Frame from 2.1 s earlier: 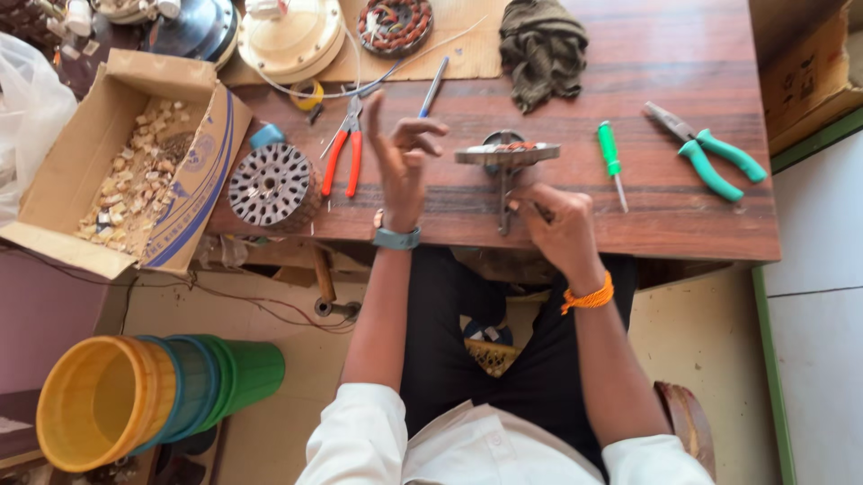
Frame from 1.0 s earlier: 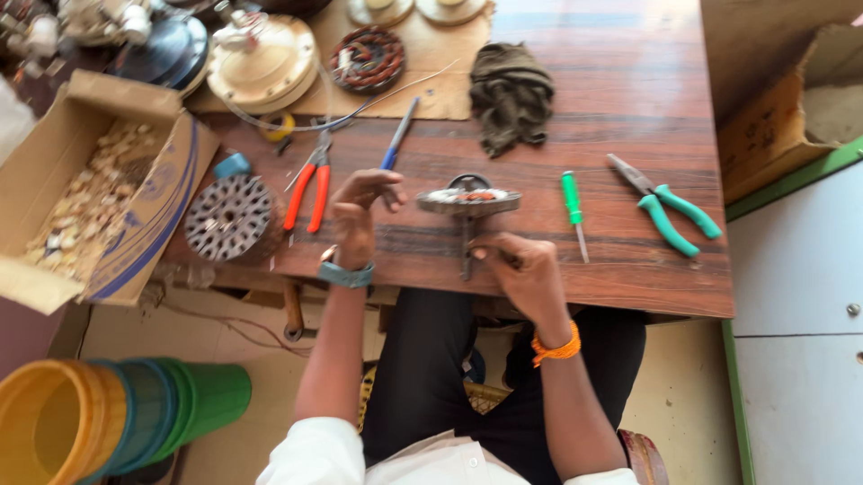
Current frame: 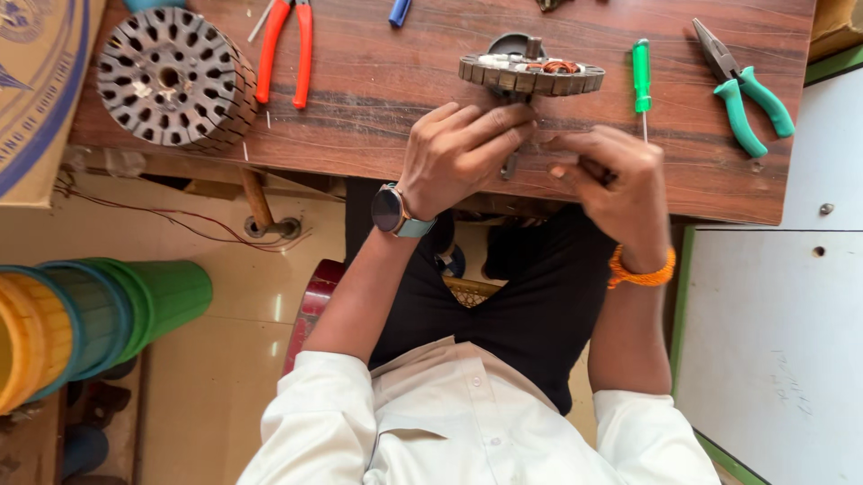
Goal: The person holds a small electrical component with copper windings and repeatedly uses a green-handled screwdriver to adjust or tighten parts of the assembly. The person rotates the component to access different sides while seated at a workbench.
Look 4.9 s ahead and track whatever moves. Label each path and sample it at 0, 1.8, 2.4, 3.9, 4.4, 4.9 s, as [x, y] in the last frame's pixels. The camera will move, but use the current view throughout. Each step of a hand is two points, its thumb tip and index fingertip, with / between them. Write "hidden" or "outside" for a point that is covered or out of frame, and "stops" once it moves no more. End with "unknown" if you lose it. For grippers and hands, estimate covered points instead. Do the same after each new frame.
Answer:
copper-wound stator on a metal shaft: [530, 75] [554, 73] [552, 70] [555, 69] [556, 68] [547, 65]
left hand: [511, 138]/[529, 124] [556, 93]/[566, 32] [542, 97]/[559, 46] [564, 97]/[561, 35] [542, 89]/[550, 46] [536, 130]/[539, 118]
right hand: [559, 162]/[560, 141] [650, 28]/[665, 31] [559, 112]/[556, 111] [676, 10]/[680, 13] [598, 89]/[607, 86] [537, 149]/[546, 144]

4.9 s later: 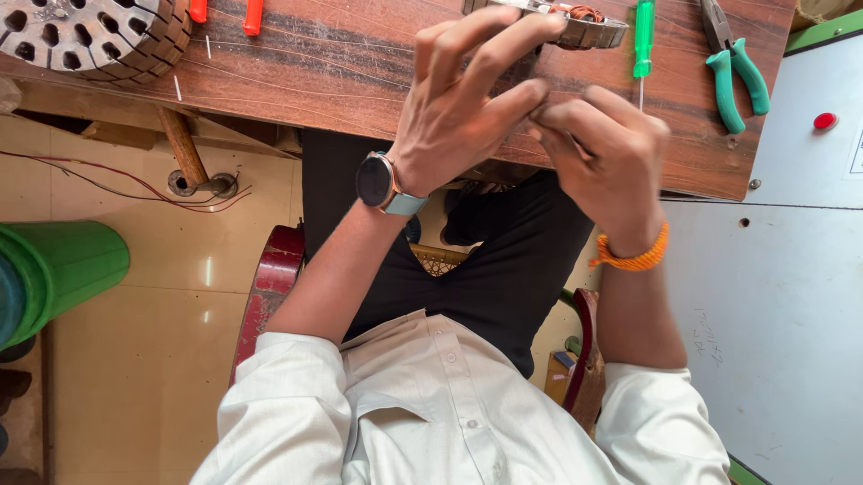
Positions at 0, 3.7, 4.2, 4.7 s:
copper-wound stator on a metal shaft: [553, 24] [542, 9] [554, 20] [560, 21]
left hand: [531, 98]/[540, 84] [535, 39]/[531, 30] [537, 43]/outside [524, 49]/[548, 13]

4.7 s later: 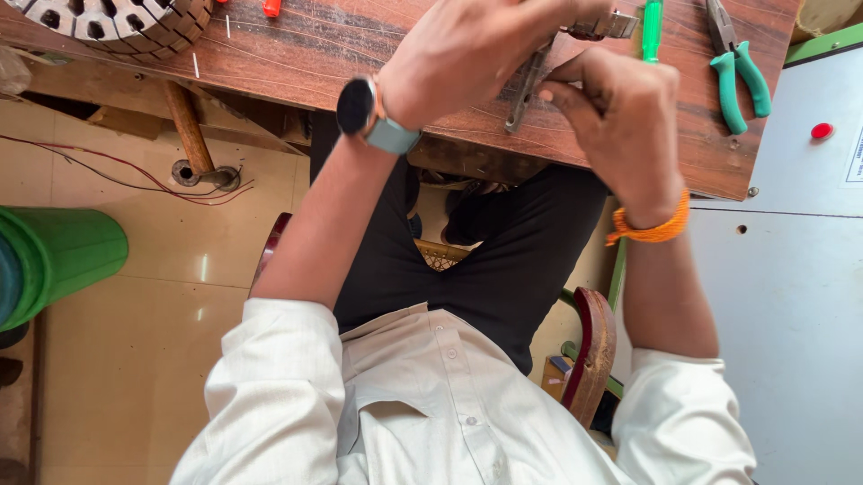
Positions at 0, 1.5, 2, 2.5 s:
left hand: [538, 47]/[563, 12] [555, 48]/outside [543, 36]/[551, 2] [530, 40]/[564, 12]

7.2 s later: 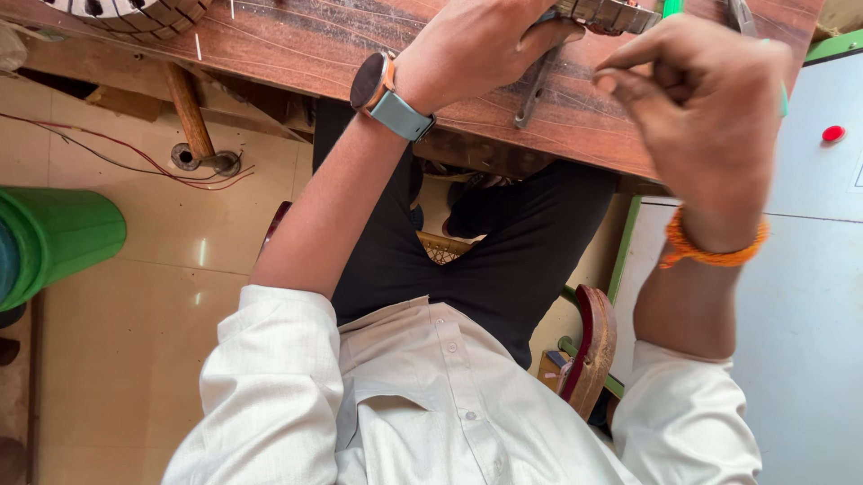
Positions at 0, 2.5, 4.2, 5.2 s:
copper-wound stator on a metal shaft: [588, 12] hidden [587, 26] [555, 16]
right hand: [610, 76]/[612, 70] [594, 83]/[595, 86] outside/[734, 3] [557, 61]/[567, 61]

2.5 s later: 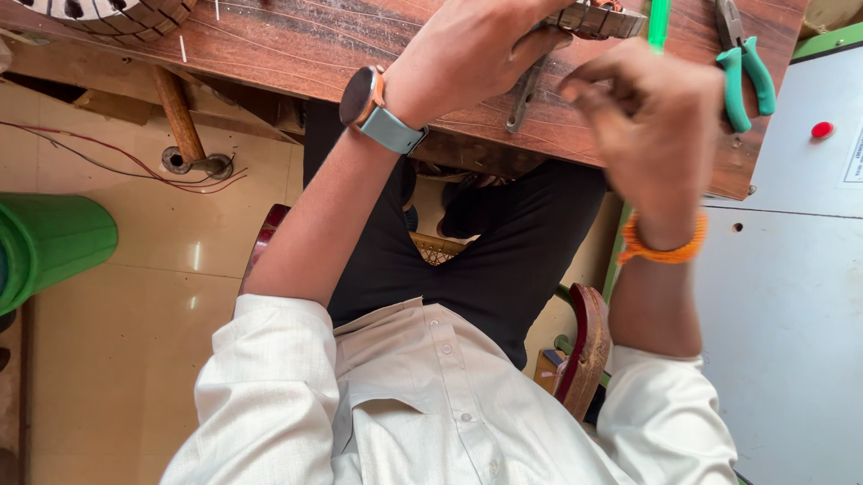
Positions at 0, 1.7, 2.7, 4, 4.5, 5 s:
copper-wound stator on a metal shaft: hidden [575, 24] [543, 14] [587, 10] [584, 6] [580, 2]
right hand: [583, 80]/[584, 84] outside [546, 60]/[556, 59] unknown

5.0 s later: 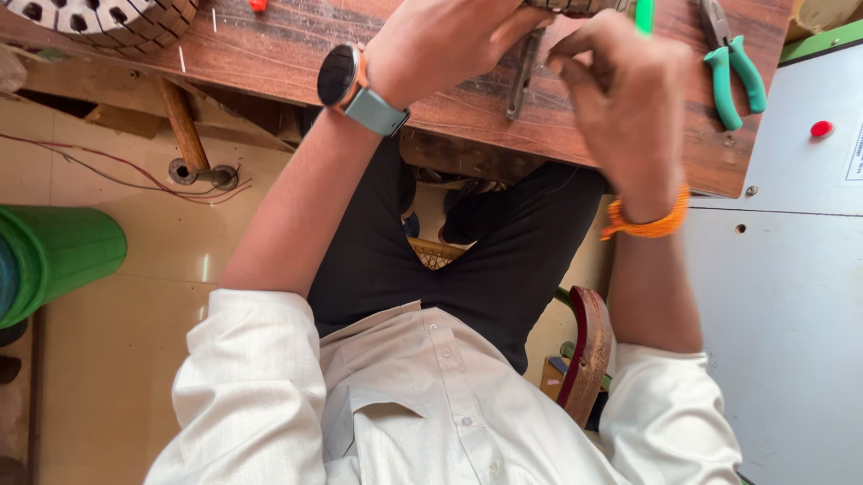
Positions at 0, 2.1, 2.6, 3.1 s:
copper-wound stator on a metal shaft: [564, 5] [537, 26] [534, 25] [531, 23]
left hand: [540, 20]/[552, 3] [526, 29]/[529, 8] unknown

